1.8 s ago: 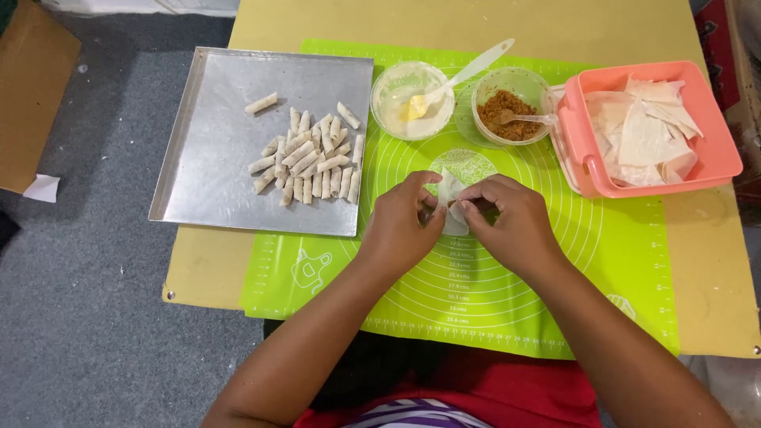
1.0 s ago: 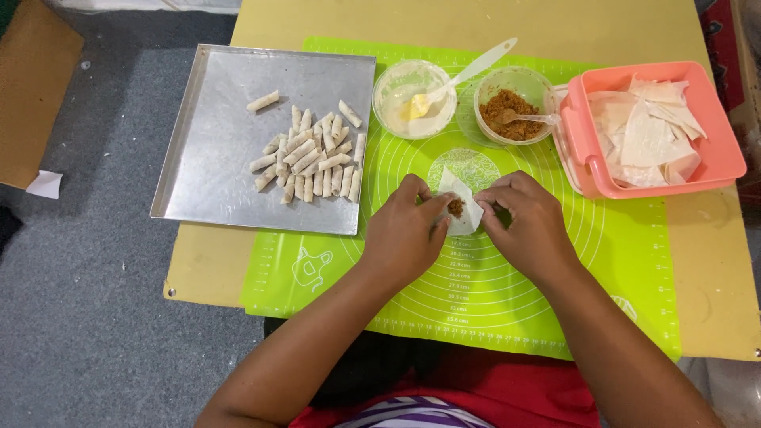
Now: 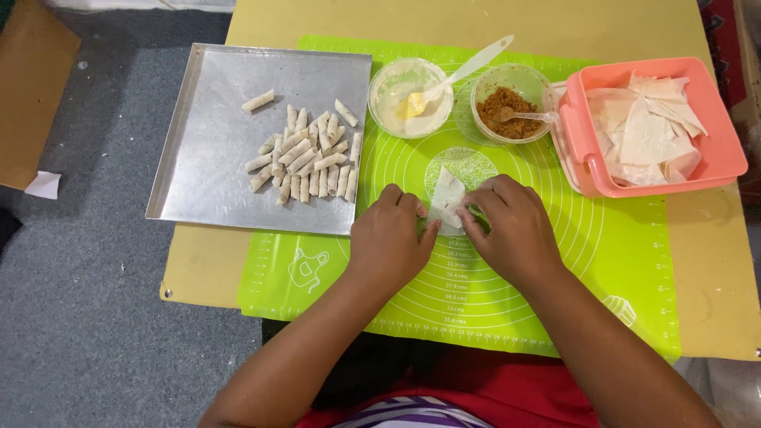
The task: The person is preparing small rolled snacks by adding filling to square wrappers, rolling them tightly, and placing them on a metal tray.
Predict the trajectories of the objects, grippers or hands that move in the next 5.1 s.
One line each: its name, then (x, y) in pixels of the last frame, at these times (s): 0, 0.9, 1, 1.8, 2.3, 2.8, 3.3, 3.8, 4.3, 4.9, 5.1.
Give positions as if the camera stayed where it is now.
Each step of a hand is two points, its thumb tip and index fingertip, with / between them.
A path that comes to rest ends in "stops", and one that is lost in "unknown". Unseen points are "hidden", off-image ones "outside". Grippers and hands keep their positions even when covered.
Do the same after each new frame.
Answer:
left hand: (433, 224)/(417, 216) (437, 216)/(436, 211) (441, 215)/(440, 205) (446, 216)/(445, 212) (441, 221)/(443, 213) (432, 223)/(443, 218) (447, 228)/(446, 216) (448, 220)/(448, 213) (452, 222)/(448, 214) (449, 219)/(444, 215) (447, 218)/(441, 216)
right hand: (465, 211)/(466, 199) (460, 216)/(454, 211) (458, 215)/(455, 211) (464, 216)/(462, 203) (478, 220)/(464, 216) (482, 224)/(470, 223) (468, 217)/(464, 213) (475, 233)/(467, 218) (470, 216)/(468, 213) (469, 214)/(469, 213) (465, 213)/(468, 212)

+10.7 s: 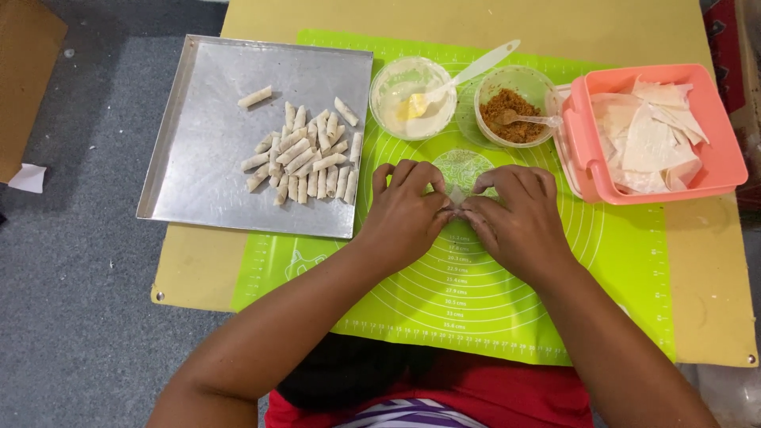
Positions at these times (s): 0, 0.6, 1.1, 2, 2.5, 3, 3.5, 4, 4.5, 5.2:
small filled wrapper roll: (455, 203) (457, 208) (460, 208) (466, 207) (463, 203) (463, 202) (466, 201) (464, 199) (464, 194) (476, 201)
left hand: (450, 210)/(444, 207) (448, 217)/(443, 208) (452, 210)/(444, 205) (460, 206)/(447, 203) (452, 204)/(447, 198) (455, 202)/(451, 200) (457, 202)/(451, 196) (458, 196)/(449, 194) (453, 188)/(450, 185) (462, 196)/(461, 193)
right hand: (468, 210)/(472, 207) (472, 212)/(472, 207) (472, 211)/(475, 207) (479, 208)/(481, 204) (472, 205)/(476, 202) (477, 205)/(476, 201) (479, 201)/(478, 196) (477, 202)/(479, 195) (479, 197)/(477, 192) (489, 190)/(477, 199)

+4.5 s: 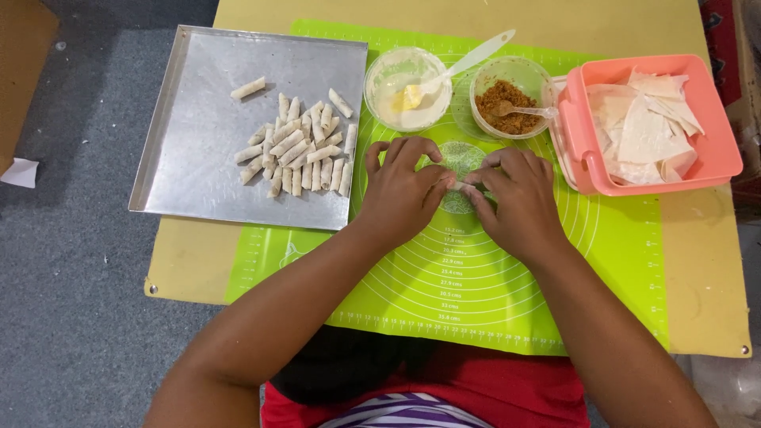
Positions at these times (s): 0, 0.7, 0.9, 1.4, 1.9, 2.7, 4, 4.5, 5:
small filled wrapper roll: (459, 185) (470, 192) (469, 193) (467, 194) (469, 188) (460, 187) (279, 128) (284, 144) hidden
left hand: (448, 179)/(444, 176) (456, 187)/(455, 183) (456, 186)/(460, 181) (458, 186)/(461, 182) (453, 184)/(457, 177) (460, 195)/(460, 181) (281, 140)/(279, 117) (291, 156)/(284, 133) (419, 128)/(415, 109)
right hand: (474, 188)/(472, 183) (483, 181)/(472, 190) (479, 185)/(472, 190) (469, 197)/(470, 194) (472, 194)/(471, 185) (468, 197)/(473, 189) (338, 177)/(332, 158) (342, 187)/(334, 169) (524, 130)/(518, 120)

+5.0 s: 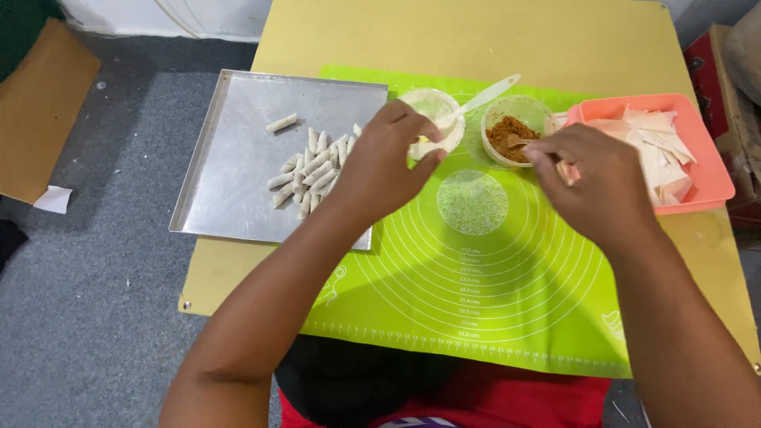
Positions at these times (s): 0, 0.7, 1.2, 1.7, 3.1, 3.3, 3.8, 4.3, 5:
thin white pastry wrapper: hidden (638, 166) (639, 163) (629, 153) (485, 215) (485, 215) (490, 209) (493, 192) (491, 200)
thin white pastry wrapper: hidden hidden hidden hidden (483, 166) (486, 174) (598, 146) hidden hidden
left hand: (442, 153)/(438, 138) (595, 233)/(616, 186) (587, 232)/(613, 185) (608, 204)/(615, 152) (473, 166)/(480, 160) (472, 168)/(484, 160) (507, 221)/(477, 198) (491, 189)/(481, 190) (485, 181)/(486, 171)
right hand: (535, 155)/(529, 147) (660, 161)/(659, 147) (621, 174)/(662, 186) (645, 146)/(650, 154) (513, 167)/(516, 143) (507, 169)/(509, 146) (627, 131)/(635, 136) (572, 144)/(572, 135) (490, 189)/(496, 184)

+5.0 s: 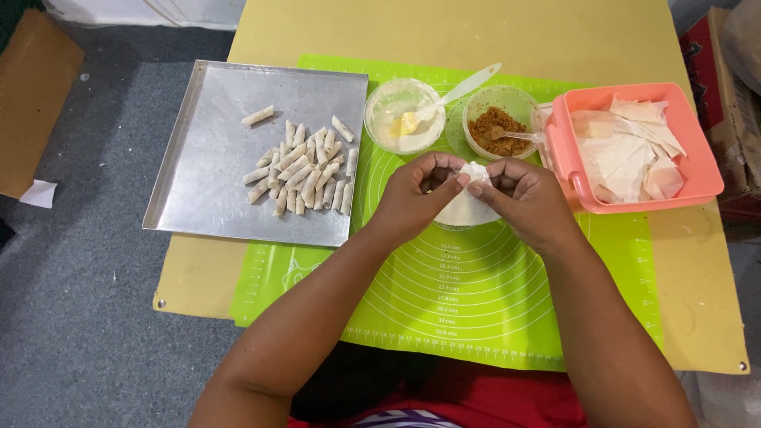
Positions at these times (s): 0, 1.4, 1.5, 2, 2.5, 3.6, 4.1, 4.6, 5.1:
thin white pastry wrapper: (468, 199) (439, 214) stops
clear tub of white paste: (404, 117) (405, 119) (402, 121) (429, 131) (423, 135) (404, 106) stops
pastry brush with yellow bristles: (447, 99) (447, 99) (447, 99) (447, 99) (501, 153) (536, 151) (512, 165) (495, 170) (486, 171)
left hand: (462, 178)/(464, 167) (377, 136)/(361, 116) (372, 134)/(359, 113) (387, 141)/(386, 111) (380, 142)/(379, 111) (375, 128)/(357, 106) (424, 197)/(400, 202) (420, 202)/(406, 204) (420, 202)/(406, 203)
right hand: (469, 186)/(476, 181) (461, 206)/(453, 188) (461, 201)/(455, 185) (501, 161)/(499, 145) (534, 153)/(520, 149) (584, 136)/(565, 141) (550, 142)/(532, 152) (528, 150)/(512, 159) (518, 153)/(503, 161)

